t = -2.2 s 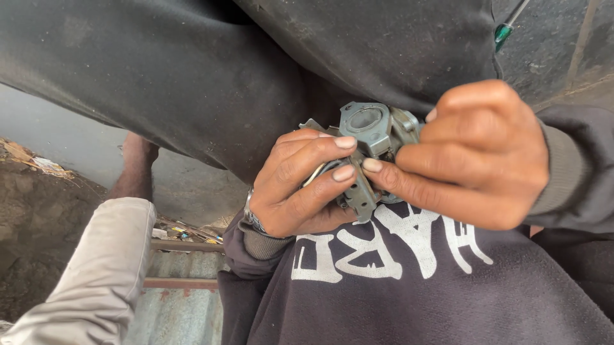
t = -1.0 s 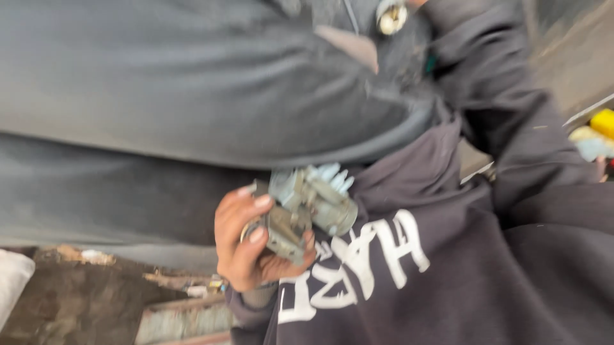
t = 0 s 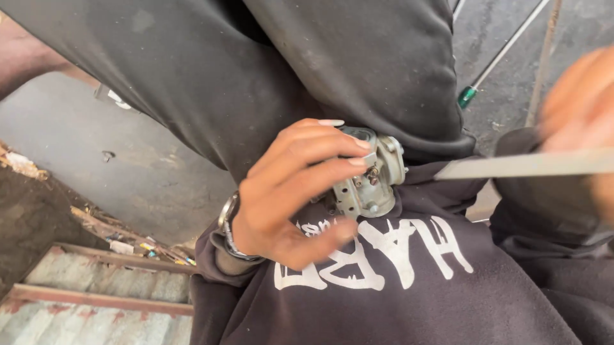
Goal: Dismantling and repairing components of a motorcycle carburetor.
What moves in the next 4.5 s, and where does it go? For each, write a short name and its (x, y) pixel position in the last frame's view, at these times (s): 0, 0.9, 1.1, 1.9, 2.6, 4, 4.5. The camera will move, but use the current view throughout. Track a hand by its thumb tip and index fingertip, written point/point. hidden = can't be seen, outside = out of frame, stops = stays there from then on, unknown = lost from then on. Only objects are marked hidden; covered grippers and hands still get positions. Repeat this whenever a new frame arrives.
grey metal carburetor with bracket and wires: (366, 177) (384, 199) (384, 201) (373, 207) (394, 200) (411, 201) (418, 211)
silver L-shaped hex key: (532, 166) (446, 207) (446, 218) (450, 242) (410, 228) (407, 244) (409, 240)
left hand: (356, 226)/(356, 165) (371, 207)/(386, 192) (374, 206)/(388, 197) (381, 215)/(387, 203) (392, 219)/(394, 203) (401, 219)/(397, 197) (406, 219)/(399, 190)
right hand: (545, 175)/(558, 161) (457, 241)/(460, 194) (462, 251)/(458, 202) (426, 261)/(441, 236) (430, 261)/(420, 212) (395, 258)/(400, 229) (415, 240)/(424, 217)

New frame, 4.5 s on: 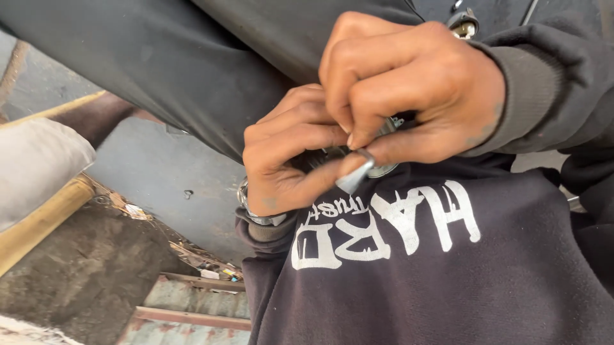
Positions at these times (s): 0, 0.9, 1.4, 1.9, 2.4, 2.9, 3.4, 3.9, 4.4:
grey metal carburetor with bracket and wires: (376, 149) hidden hidden hidden (363, 211) (355, 222) (350, 226) (354, 218) (352, 205)
silver L-shaped hex key: (359, 171) (370, 185) (382, 203) (377, 193) (380, 173) (335, 220) hidden hidden hidden
left hand: (367, 159)/(352, 133) (373, 166)/(363, 153) (375, 180)/(359, 164) (371, 175)/(361, 164) (353, 194)/(353, 181) (344, 209)/(348, 187) (339, 209)/(348, 195) (348, 205)/(342, 190) (345, 198)/(346, 177)
right hand: (363, 169)/(368, 146) (389, 196)/(367, 179) (375, 212)/(383, 186) (390, 201)/(365, 200) (373, 198)/(360, 197) (364, 239)/(292, 195) (412, 171)/(353, 162) (408, 119)/(373, 105) (420, 161)/(342, 177)

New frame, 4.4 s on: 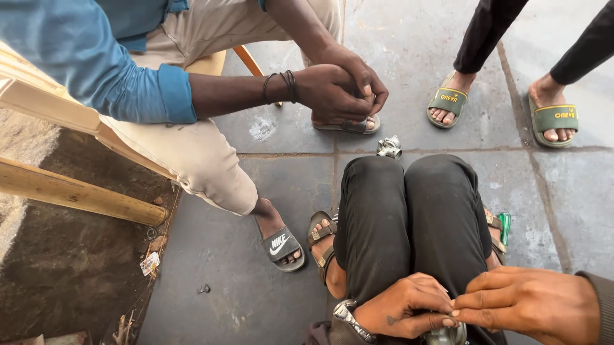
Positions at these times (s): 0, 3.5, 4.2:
grey metal carburetor with bracket and wires: (445, 334) (415, 303) (429, 312)
left hand: (448, 325)/(451, 318) (414, 299)/(417, 271) (436, 340)/(416, 301)
right hand: (505, 327)/(457, 312) (464, 320)/(446, 331) (528, 277)/(498, 296)

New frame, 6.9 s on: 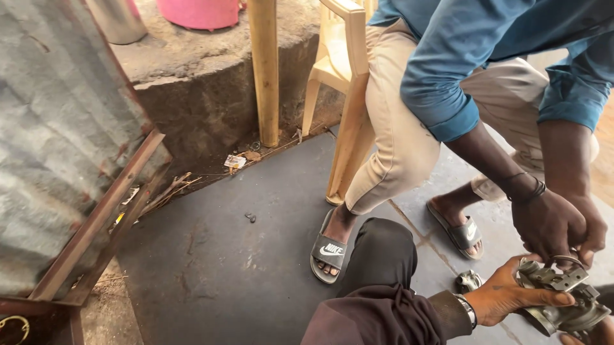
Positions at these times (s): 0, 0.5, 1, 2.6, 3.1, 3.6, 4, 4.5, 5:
grey metal carburetor with bracket and wires: (561, 297) (553, 281) (502, 280) (509, 326) (510, 323) (510, 321) (507, 319) (503, 312) (495, 304)
silver L-shaped hex key: hidden hidden (576, 301) (515, 333) (520, 328) (525, 323) (530, 319) (533, 312) (536, 311)
left hand: (557, 301)/(541, 271) (550, 287)/(551, 292) (479, 249)/(493, 250) (501, 287)/(502, 312) (506, 288)/(506, 314) (503, 288)/(495, 304) (504, 287)/(498, 303) (503, 290)/(490, 290) (499, 292)/(484, 280)

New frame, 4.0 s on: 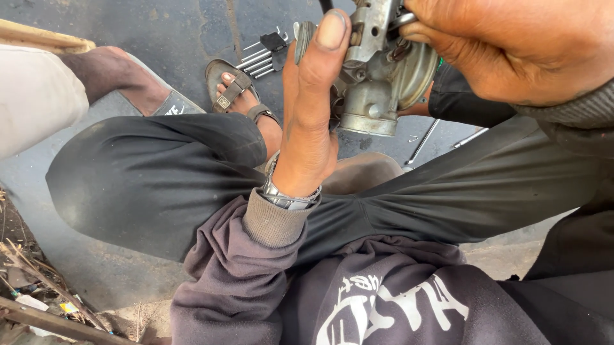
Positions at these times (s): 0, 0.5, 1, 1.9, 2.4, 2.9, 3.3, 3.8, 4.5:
grey metal carburetor with bracket and wires: (378, 67) (365, 54) (347, 53) (351, 59) (367, 61) (366, 49) (350, 42) (325, 6) (332, 9)
silver L-shaped hex key: (405, 19) (398, 16) (398, 22) (389, 54) (407, 52) (432, 48) (416, 39) (401, 36) (409, 43)
left hand: (322, 38)/(349, 34) (329, 38)/(323, 18) (328, 49)/(302, 13) (350, 84)/(294, 25) (373, 88)/(299, 10) (383, 101)/outside (367, 114)/outside unknown
right hand: (421, 34)/(415, 11) (421, 97)/(407, 4) (421, 54)/(410, 14) (449, 90)/(405, 47) (447, 75)/(426, 44) (450, 52)/(448, 18) (425, 52)/(428, 11) (405, 34)/(440, 1) (450, 80)/(452, 37)

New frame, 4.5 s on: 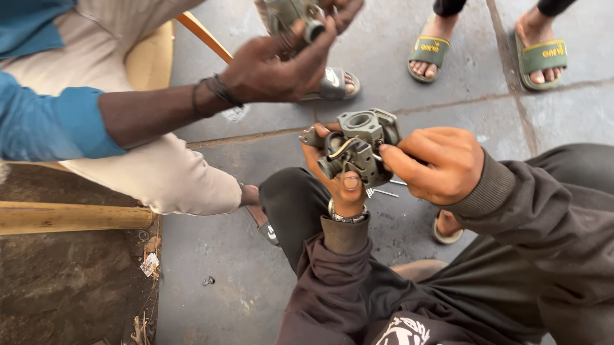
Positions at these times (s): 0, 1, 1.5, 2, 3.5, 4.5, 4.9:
grey metal carburetor with bracket and wires: (357, 149) (361, 146) (372, 144) hidden (406, 149) (365, 162) (359, 162)
silver L-shaped hex key: (379, 157) (387, 159) (396, 160) (408, 152) (432, 169) (438, 140) (397, 173)
left hand: (309, 35)/(328, 34) (301, 58)/(317, 44) (298, 41)/(324, 46) unknown
right hand: (407, 174)/(387, 154) (406, 167)/(391, 150) (407, 159)/(400, 148) (412, 151)/(409, 145) (421, 164)/(426, 140) (422, 151)/(420, 130) (401, 173)/(398, 161)

